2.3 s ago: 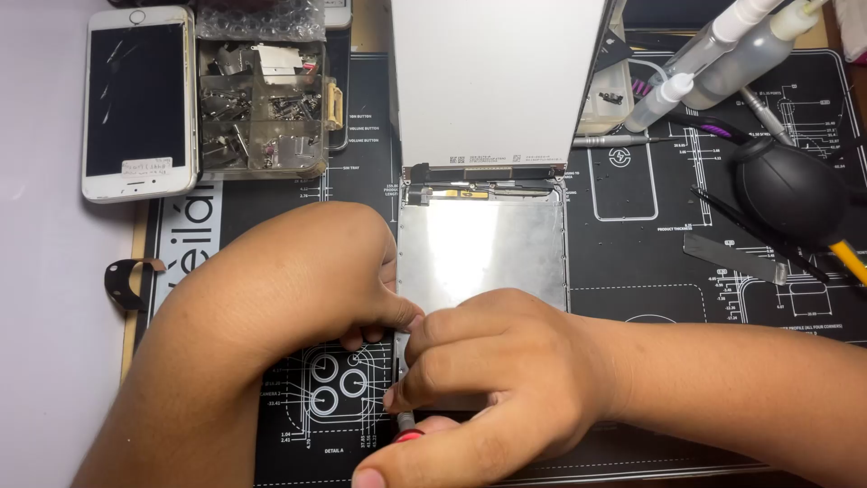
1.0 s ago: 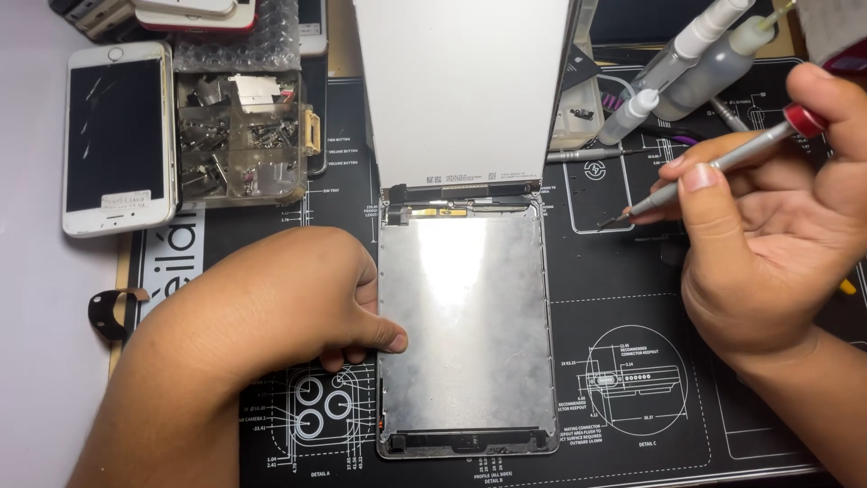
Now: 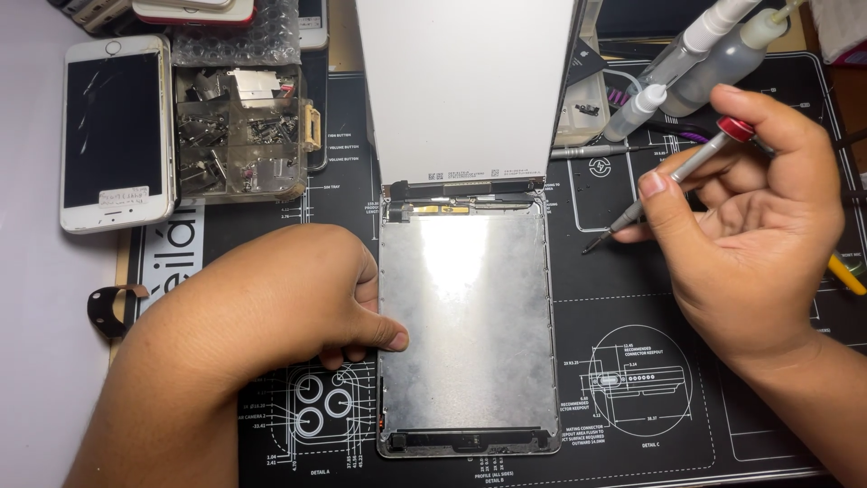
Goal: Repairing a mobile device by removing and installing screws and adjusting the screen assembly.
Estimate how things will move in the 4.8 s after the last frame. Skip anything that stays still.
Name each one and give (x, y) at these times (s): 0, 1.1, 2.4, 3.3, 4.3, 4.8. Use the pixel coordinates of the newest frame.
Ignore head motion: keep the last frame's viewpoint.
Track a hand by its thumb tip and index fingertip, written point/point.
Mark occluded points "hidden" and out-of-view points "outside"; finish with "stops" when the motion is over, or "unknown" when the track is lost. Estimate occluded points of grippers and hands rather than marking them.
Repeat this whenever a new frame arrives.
silver precision screwdriver with red cap: (673, 179) (636, 262) (645, 280) (623, 294) (634, 331) (562, 441)
left hand: (400, 352)/(346, 352) (521, 311)/(516, 304) (522, 332)/(507, 323) (514, 334)/(503, 324) (377, 350)/(307, 353) (396, 336)/(318, 359)
right hand: (650, 180)/(721, 100) (592, 271)/(709, 203) (615, 293)/(739, 231) (579, 304)/(690, 241) (597, 336)/(731, 303) (561, 480)/(542, 450)

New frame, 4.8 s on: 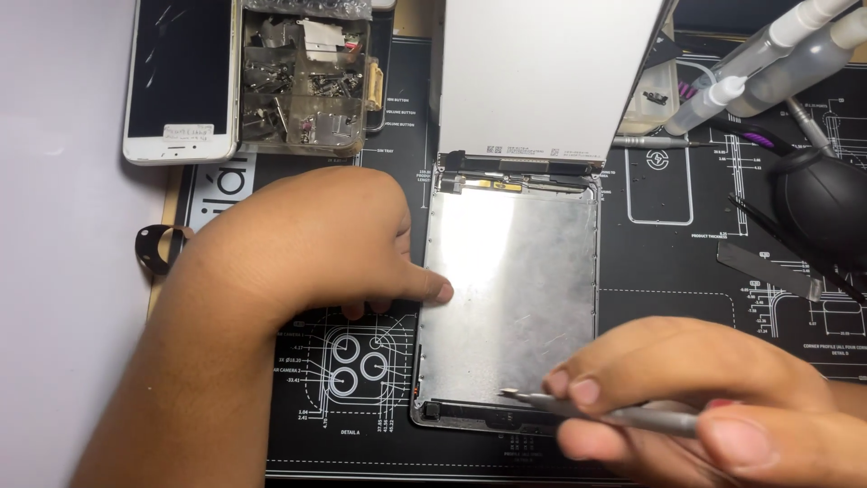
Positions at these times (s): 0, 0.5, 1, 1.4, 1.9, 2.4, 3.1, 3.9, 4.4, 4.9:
silver precision screwdriver with red cap: (626, 416) (474, 354) (465, 347) (451, 366) (440, 363) (444, 376) (439, 371) (819, 125) (784, 131) (771, 138)
left hand: (448, 302)/(372, 315) (440, 302)/(371, 315) (438, 303)/(373, 315) (435, 302)/(370, 314) (432, 299)/(372, 315) (436, 305)/(371, 317) (434, 304)/(374, 318) (442, 304)/(371, 304) (452, 276)/(384, 305) (449, 274)/(386, 296)
right hand: (621, 455)/(605, 422) (454, 393)/(466, 365) (438, 386)/(443, 361) (430, 407)/(461, 364) (429, 412)/(406, 391) (438, 411)/(420, 405) (427, 408)/(407, 400) (853, 105)/outside (775, 118)/outside (765, 132)/outside

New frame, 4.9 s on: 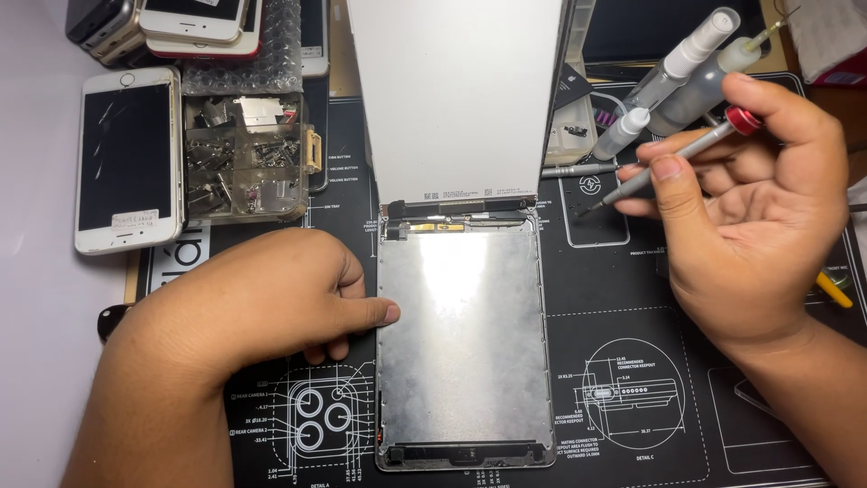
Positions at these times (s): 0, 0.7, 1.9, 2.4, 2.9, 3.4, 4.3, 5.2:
silver precision screwdriver with red cap: (669, 163) (647, 164) (647, 163) (651, 163) (698, 284) (441, 210) (390, 204) (357, 229)
left hand: (396, 318)/(330, 350) (392, 318)/(331, 344) (391, 317)/(329, 344) (390, 313)/(328, 350) (393, 334)/(320, 365) (388, 340)/(321, 364) (390, 340)/(323, 365) (392, 339)/(332, 364)
right hand: (664, 157)/(737, 91) (640, 156)/(707, 91) (653, 152)/(703, 85) (656, 153)/(712, 85) (687, 278)/(672, 266) (421, 226)/(453, 151) (379, 211)/(383, 153) (364, 228)/(339, 197)

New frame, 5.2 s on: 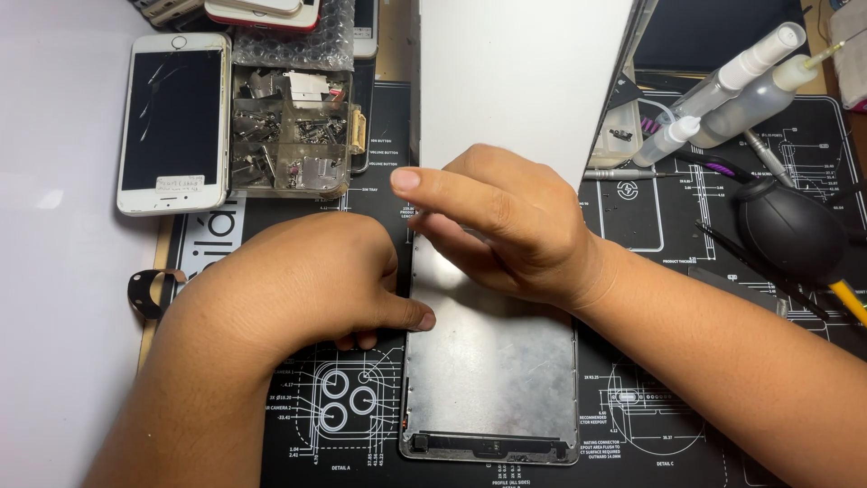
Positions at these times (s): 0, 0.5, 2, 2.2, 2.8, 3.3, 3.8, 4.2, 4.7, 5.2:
silver precision screwdriver with red cap: (420, 210) (425, 194) (436, 192) (434, 199) (657, 151) (787, 186) (755, 184) (746, 182) (739, 185) (735, 181)
left hand: (432, 326)/(373, 345) (429, 327)/(365, 345) (430, 326)/(362, 343) (431, 327)/(362, 345) (426, 328)/(365, 349) (431, 324)/(368, 345) (430, 330)/(358, 337) (430, 325)/(354, 324) (429, 323)/(365, 342) (428, 325)/(360, 333)
right hand: (423, 210)/(411, 175) (435, 198)/(414, 155) (438, 195)/(433, 142) (429, 209)/(431, 149) (651, 162)/(830, 69) (793, 169)/outside (744, 168)/(838, 122) (737, 168)/(828, 119) (730, 168)/(824, 117) (723, 165)/(812, 115)

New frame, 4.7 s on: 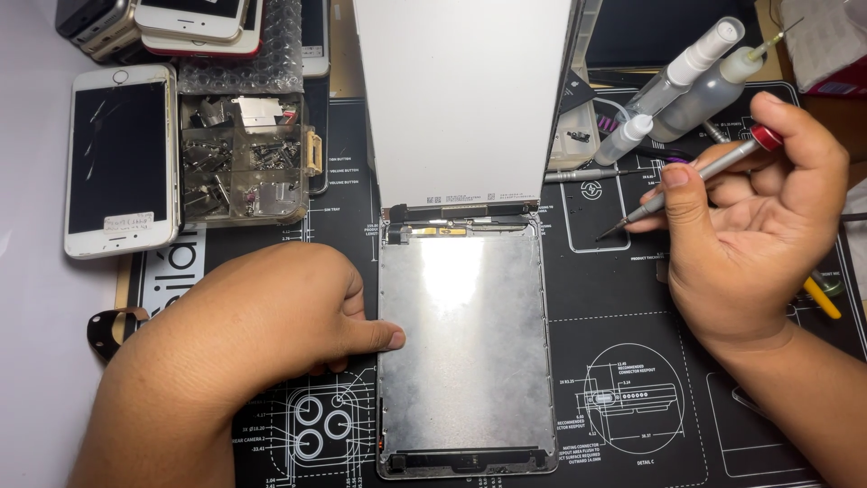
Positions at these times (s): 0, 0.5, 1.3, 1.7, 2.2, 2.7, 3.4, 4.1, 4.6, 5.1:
silver precision screwdriver with red cap: (691, 182) (686, 178) (547, 315) (395, 293) (375, 293) (370, 303) (351, 321) (357, 313) (354, 314) (742, 225)
left hand: (395, 341)/(327, 368) (395, 343)/(320, 359) (374, 380)/(316, 380) (384, 369)/(313, 386) (387, 371)/(321, 380) (385, 372)/(340, 361) (384, 377)/(332, 368) (376, 367)/(331, 380) (381, 369)/(335, 387) (396, 372)/(319, 389)
right hand: (681, 164)/(764, 110) (674, 161)/(753, 109) (525, 325)/(625, 280) (373, 306)/(394, 259) (361, 304)/(368, 265) (361, 311)/(353, 274) (370, 326)/(328, 291) (356, 317)/(339, 283) (368, 311)/(336, 287) (742, 208)/(693, 209)

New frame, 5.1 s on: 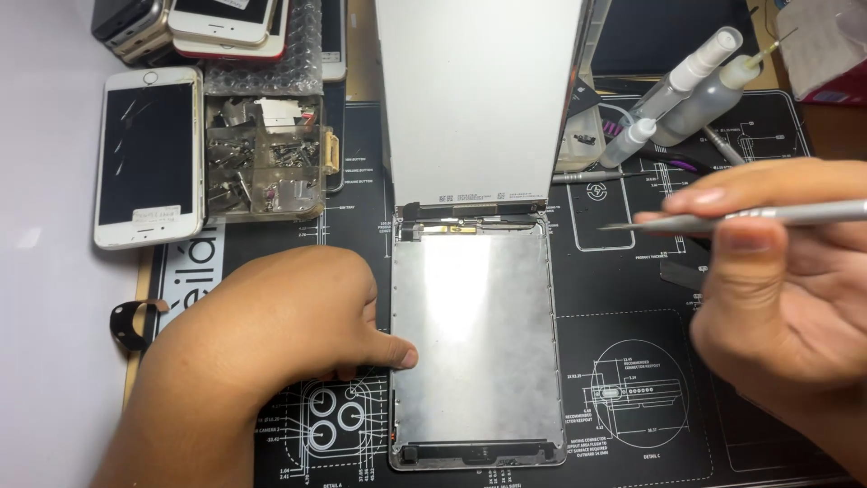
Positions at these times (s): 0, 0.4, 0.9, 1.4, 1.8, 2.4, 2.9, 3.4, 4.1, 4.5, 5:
silver precision screwdriver with red cap: (745, 218) (741, 228) (716, 227) (704, 215) (701, 213) (673, 371) (641, 440) (635, 448) (621, 460) (620, 464) (621, 457)
left hand: (409, 365)/(335, 379) (410, 365)/(335, 356) (411, 366)/(336, 361) (410, 368)/(338, 362) (411, 367)/(339, 364) (417, 365)/(334, 348) (412, 363)/(332, 354) (409, 365)/(332, 361) (407, 365)/(334, 365) stops
right hand: (745, 201)/(698, 205) (726, 215)/(831, 179) (699, 212)/(780, 180) (686, 206)/(758, 151) (685, 199)/(752, 145) (660, 394)/(749, 368) (618, 462)/(689, 464) (653, 476)/(674, 475) (602, 484)/outside (638, 479)/outside (606, 487)/outside

